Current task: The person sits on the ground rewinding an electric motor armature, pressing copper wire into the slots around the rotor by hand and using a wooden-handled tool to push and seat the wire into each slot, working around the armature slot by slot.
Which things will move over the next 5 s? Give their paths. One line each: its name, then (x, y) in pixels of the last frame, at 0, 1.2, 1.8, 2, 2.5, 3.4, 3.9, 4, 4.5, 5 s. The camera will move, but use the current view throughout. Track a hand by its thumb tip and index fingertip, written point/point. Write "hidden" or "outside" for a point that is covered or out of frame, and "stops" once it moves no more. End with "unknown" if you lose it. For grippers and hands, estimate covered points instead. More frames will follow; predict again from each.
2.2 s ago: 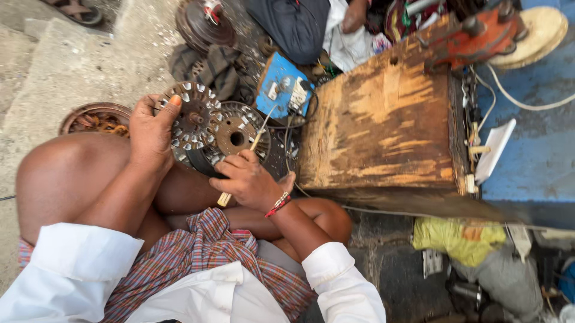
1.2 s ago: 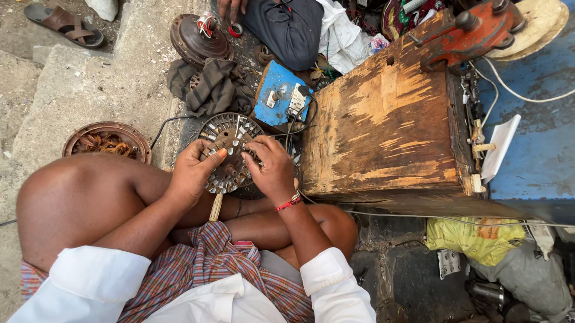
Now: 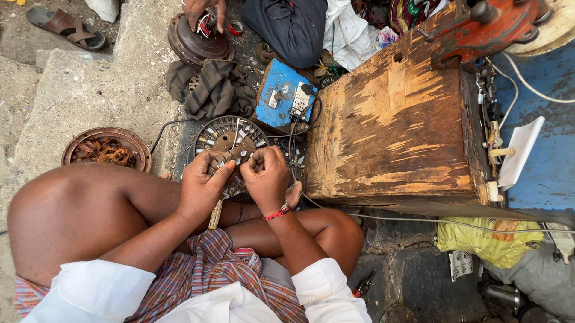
small slotted motor armature with white insulation: (232, 169) (228, 181) (224, 166) (226, 168) (233, 174) (235, 176) stops
left hand: (230, 164)/(225, 159) (230, 175)/(228, 168) (220, 157)/(217, 153) (215, 155)/(212, 153) (210, 150)/(222, 148) (220, 151)/(224, 150) (226, 159)/(219, 141) (224, 164)/(223, 146) (226, 170)/(225, 158) (225, 169)/(223, 160)
right hand: (250, 161)/(255, 161) (246, 167)/(248, 163) (255, 163)/(259, 163) (260, 155)/(261, 151) (253, 156)/(244, 151) (255, 158)/(249, 155) (261, 154)/(256, 151) (259, 154)/(254, 153) (255, 156)/(250, 154) (252, 158)/(248, 154)

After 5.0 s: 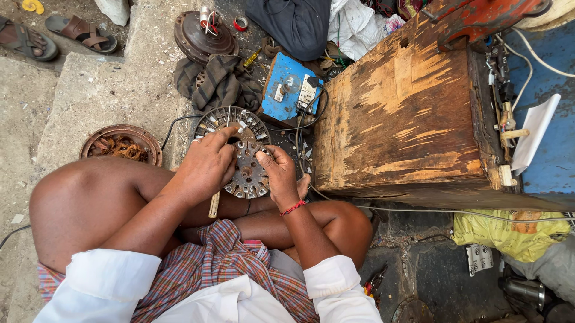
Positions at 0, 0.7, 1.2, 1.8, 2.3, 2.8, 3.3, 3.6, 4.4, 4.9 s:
small slotted motor armature with white insulation: (246, 170) (247, 168) (247, 170) (252, 174) (253, 176) (252, 175) (287, 161) (281, 165) (253, 172) (244, 173)
left hand: (233, 163)/(230, 153) (236, 158)/(239, 142) (235, 156)/(242, 147) (220, 156)/(233, 151) (228, 165)/(237, 159) (233, 156)/(238, 150) (271, 132)/(277, 132) (251, 132)/(256, 126) (240, 168)/(246, 157) (245, 169)/(247, 159)
right hand: (259, 151)/(255, 148) (262, 152)/(258, 147) (262, 155)/(259, 149) (273, 152)/(268, 148) (272, 153)/(267, 149) (272, 152)/(267, 148) (314, 144)/(308, 139) (304, 147)/(300, 144) (269, 152)/(263, 147) (255, 165)/(256, 158)

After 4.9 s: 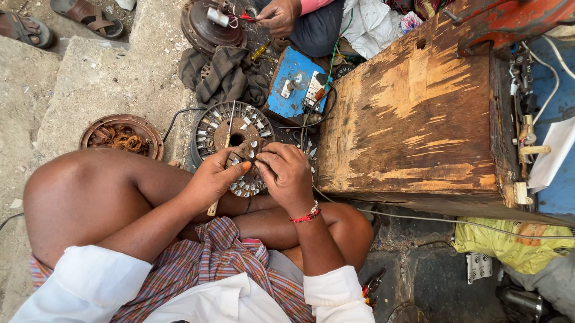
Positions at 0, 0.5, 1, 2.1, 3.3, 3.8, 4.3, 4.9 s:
left hand: (247, 166)/(250, 155) (250, 170)/(252, 154) (249, 172)/(251, 157) (247, 174)/(252, 157) (235, 165)/(244, 151) (244, 176)/(250, 162) (242, 178)/(247, 165) (245, 169)/(248, 159)
right hand: (257, 163)/(259, 156) (256, 161)/(261, 158) (256, 163)/(260, 159) (258, 163)/(262, 160) (265, 158)/(266, 152) (260, 160)/(259, 154) (259, 161)/(261, 157) (284, 152)/(288, 154)

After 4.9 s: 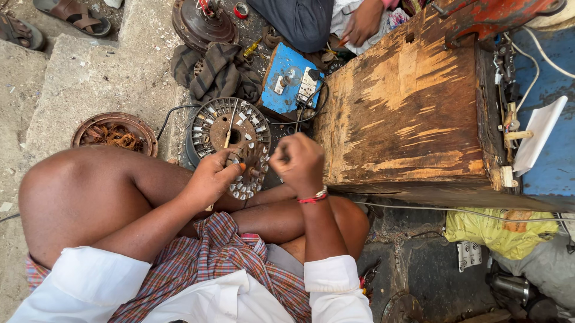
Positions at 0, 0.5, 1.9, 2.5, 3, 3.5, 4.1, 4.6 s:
small slotted motor armature with white insulation: (244, 170) (244, 166) (243, 166) (239, 163) (241, 169) (233, 151) (221, 136) (231, 148)
left hand: (241, 165)/(243, 155) (234, 165)/(241, 150) (238, 167)/(238, 155) (225, 164)/(233, 148) (223, 162)/(234, 148) (215, 143)/(224, 126) (203, 119)/(207, 113) (223, 137)/(226, 128)
right hand: (280, 147)/(283, 148) (271, 150)/(272, 145) (264, 150)/(268, 149) (278, 145)/(277, 140) (267, 153)/(260, 142) (274, 139)/(268, 126) (253, 146)/(255, 140) (255, 140)/(261, 131)

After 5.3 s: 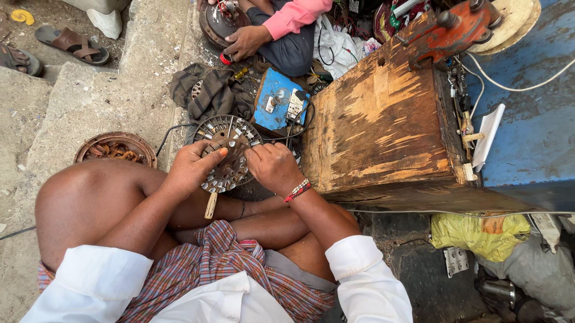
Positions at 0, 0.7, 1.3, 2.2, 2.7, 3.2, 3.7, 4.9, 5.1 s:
small slotted motor armature with white insulation: (226, 164) (226, 173) (214, 175) (211, 172) (218, 173) (207, 164) (221, 178) (227, 175) (229, 174)
left hand: (228, 149)/(228, 145) (227, 156)/(225, 156) (207, 167)/(206, 163) (217, 177)/(211, 169) (224, 178)/(217, 168) (191, 154)/(191, 149) (209, 171)/(207, 168) (232, 180)/(227, 167) (236, 179)/(231, 166)
right hand: (248, 158)/(250, 154) (251, 162)/(253, 159) (252, 160)/(251, 151) (243, 165)/(245, 166) (243, 165)/(246, 166) (284, 165)/(285, 166) (250, 164)/(253, 154) (246, 165)/(246, 167) (249, 164)/(250, 165)

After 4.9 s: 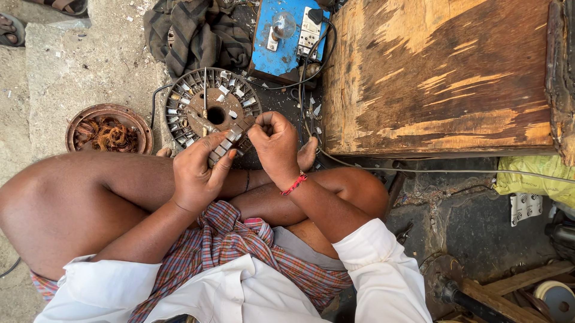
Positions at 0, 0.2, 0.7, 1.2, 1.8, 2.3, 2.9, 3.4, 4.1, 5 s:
small slotted motor armature with white insulation: (226, 145) (228, 145) (199, 129) (187, 111) (209, 126) (209, 128) (210, 127) (198, 124) (207, 126) (213, 126)
long thin wooden-handled tool: (205, 132) (205, 132) (205, 132) (210, 140) (288, 140) (274, 159) (272, 159) (268, 163) (280, 157) (278, 166)
left hand: (233, 151)/(226, 135) (237, 150)/(229, 135) (194, 119)/(190, 113) (159, 91)/(161, 86) (181, 97)/(183, 96) (193, 104)/(196, 104) (195, 103)/(198, 105) (205, 110)/(198, 110) (216, 119)/(201, 114) (202, 109)/(203, 110)
right hand: (253, 126)/(253, 128) (256, 124)/(257, 125) (273, 110)/(274, 113) (203, 172)/(223, 161) (319, 178)/(319, 163) (312, 191)/(314, 178) (308, 191)/(310, 178) (305, 195)/(307, 181) (313, 175)/(314, 162) (319, 194)/(322, 178)

